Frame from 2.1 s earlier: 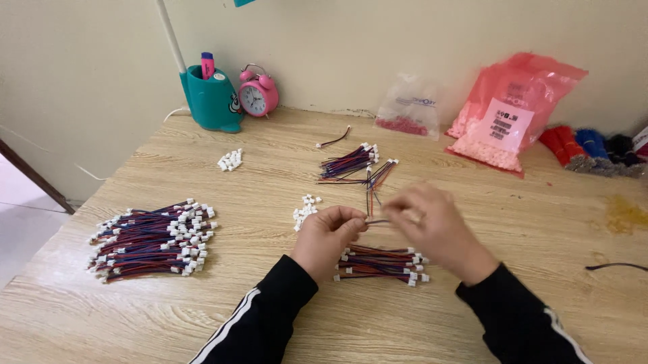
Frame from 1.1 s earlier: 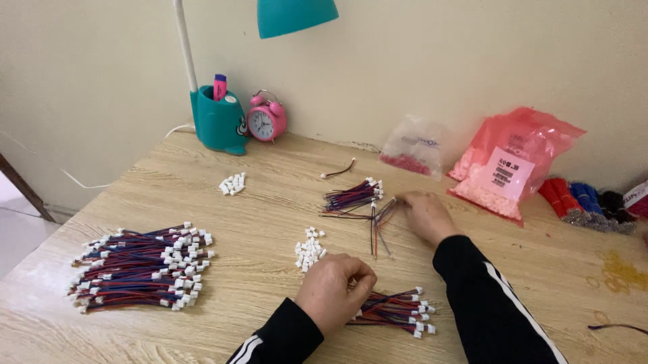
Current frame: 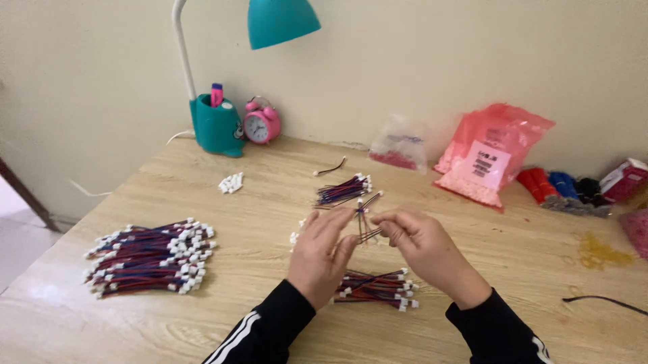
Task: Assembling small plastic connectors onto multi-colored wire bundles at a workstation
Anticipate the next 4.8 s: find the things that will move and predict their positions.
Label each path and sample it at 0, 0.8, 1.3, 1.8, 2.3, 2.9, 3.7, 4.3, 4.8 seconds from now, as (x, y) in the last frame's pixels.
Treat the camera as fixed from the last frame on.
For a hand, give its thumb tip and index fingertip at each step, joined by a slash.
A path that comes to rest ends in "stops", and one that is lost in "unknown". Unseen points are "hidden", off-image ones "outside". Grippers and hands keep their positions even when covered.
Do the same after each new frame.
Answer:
red, blue and black wire bundle: (371, 235) (374, 227) (366, 245) (369, 242) (364, 242) (364, 241) (364, 249) stops
left hand: (354, 236)/(353, 213) (350, 236)/(353, 237) (351, 248)/(353, 247) (346, 233)/(352, 238) (353, 242)/(352, 243) (351, 239)/(352, 241) (316, 245)/(314, 237) (303, 269)/(297, 261) (322, 253)/(322, 248)
right hand: (382, 227)/(369, 222) (401, 215)/(392, 202) (374, 237)/(369, 230) (376, 240)/(374, 245) (376, 240)/(375, 247) (371, 240)/(364, 240) (367, 247)/(369, 254) stops

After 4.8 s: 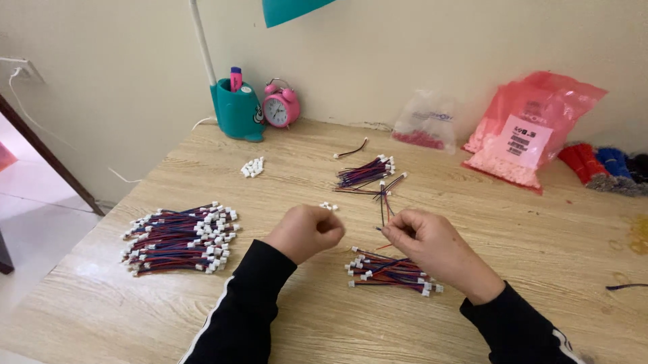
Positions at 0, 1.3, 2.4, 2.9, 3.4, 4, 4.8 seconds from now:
left hand: (342, 235)/(342, 230) (361, 218)/(371, 221) (362, 220)/(370, 221) (370, 224)/(373, 221) (364, 221)/(371, 219) (368, 224)/(374, 221) (372, 226)/(375, 222)

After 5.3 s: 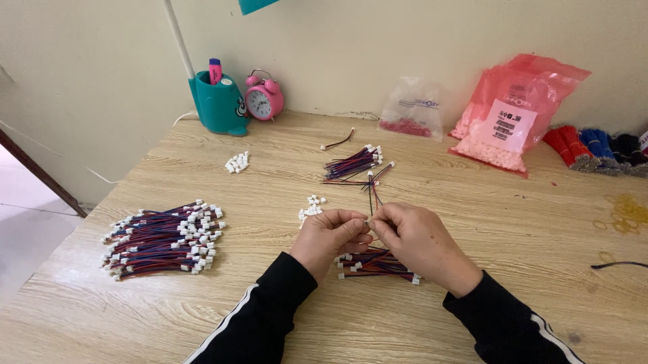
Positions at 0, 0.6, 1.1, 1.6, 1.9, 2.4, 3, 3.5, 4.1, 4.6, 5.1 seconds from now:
red, blue and black wire bundle: (370, 221) (363, 217) (365, 218) (365, 219) (365, 217) (366, 220) (387, 247) hidden hidden hidden hidden
red, blue and black wire bundle: (380, 174) (380, 174) (380, 174) (380, 174) (380, 174) (380, 174) (377, 175) (404, 169) (372, 220) stops
left hand: (362, 221)/(365, 219) (350, 213)/(352, 207) (351, 216)/(353, 207) (353, 217)/(353, 207) (352, 215)/(354, 205) (357, 220)/(357, 210) (360, 233)/(366, 235) (356, 221)/(362, 208) (380, 229)/(373, 198) (366, 224)/(372, 224) (371, 225)/(378, 215)
right hand: (375, 223)/(376, 226) (367, 226)/(366, 225) (371, 223)/(375, 224) (371, 222)/(375, 224) (371, 218)/(375, 222) (372, 222)/(372, 222) (399, 169)/(382, 158) (415, 175)/(417, 179) (378, 225)/(368, 207) (411, 199)/(397, 191) (386, 215)/(382, 210)

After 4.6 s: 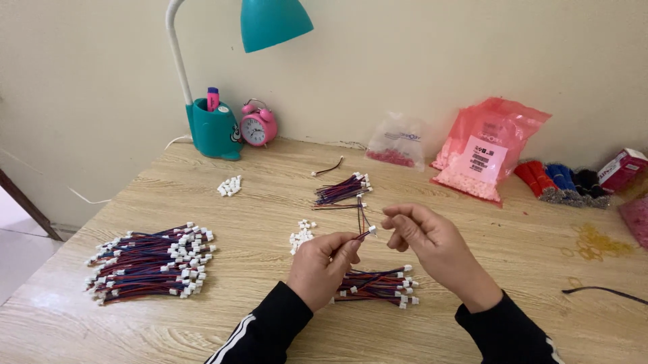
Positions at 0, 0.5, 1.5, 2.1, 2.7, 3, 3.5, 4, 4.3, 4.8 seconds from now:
red, blue and black wire bundle: (361, 236) (366, 237) (362, 239) (369, 234) (371, 250) (370, 251) (367, 244) (352, 236) (344, 235) (351, 232)
left hand: (356, 243)/(362, 244) (362, 244)/(368, 235) (359, 240)/(362, 240) (342, 241)/(344, 239) (350, 250)/(355, 251) (351, 251)/(355, 254) (350, 249)/(354, 250) (356, 240)/(354, 241) (356, 239)/(354, 242) (338, 229)/(339, 234)
right hand: (398, 221)/(385, 213) (375, 235)/(371, 231) (368, 238)/(363, 240) (384, 230)/(380, 216) (381, 236)/(373, 243) (387, 246)/(384, 253) (385, 238)/(390, 248) (370, 235)/(371, 247) (360, 236)/(361, 247) (371, 231)/(372, 239)

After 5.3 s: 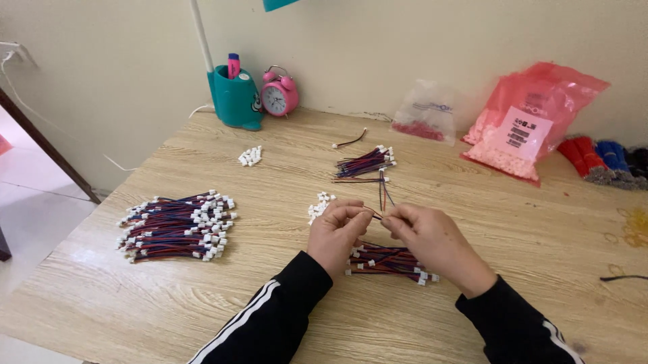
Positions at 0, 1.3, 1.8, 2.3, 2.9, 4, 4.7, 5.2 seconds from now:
red, blue and black wire bundle: (377, 214) (377, 219) (390, 217) (384, 221) (383, 221) (375, 224) stops
left hand: (368, 215)/(368, 214) (370, 217)/(370, 219) (313, 211)/(310, 204) (314, 225)/(313, 219) (332, 212)/(334, 200) (357, 218)/(359, 212) (361, 224)/(365, 217) (362, 224)/(366, 218)

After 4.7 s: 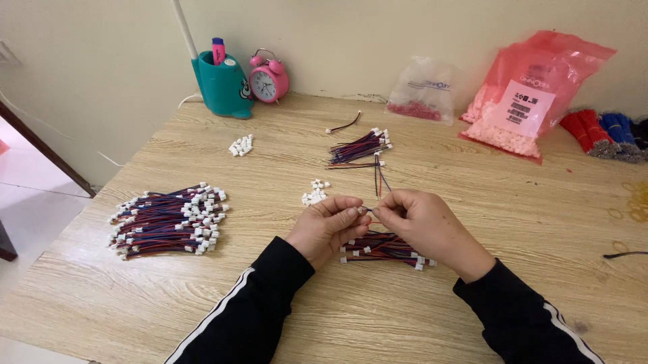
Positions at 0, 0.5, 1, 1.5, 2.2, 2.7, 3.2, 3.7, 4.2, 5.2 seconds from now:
right hand: (380, 210)/(380, 218) (377, 213)/(380, 220) (378, 215)/(383, 219) (377, 213)/(381, 221) (377, 215)/(381, 219) (374, 213)/(374, 219) (372, 209)/(368, 207) (367, 215)/(367, 219) (371, 209)/(374, 209) (371, 207)/(375, 210)

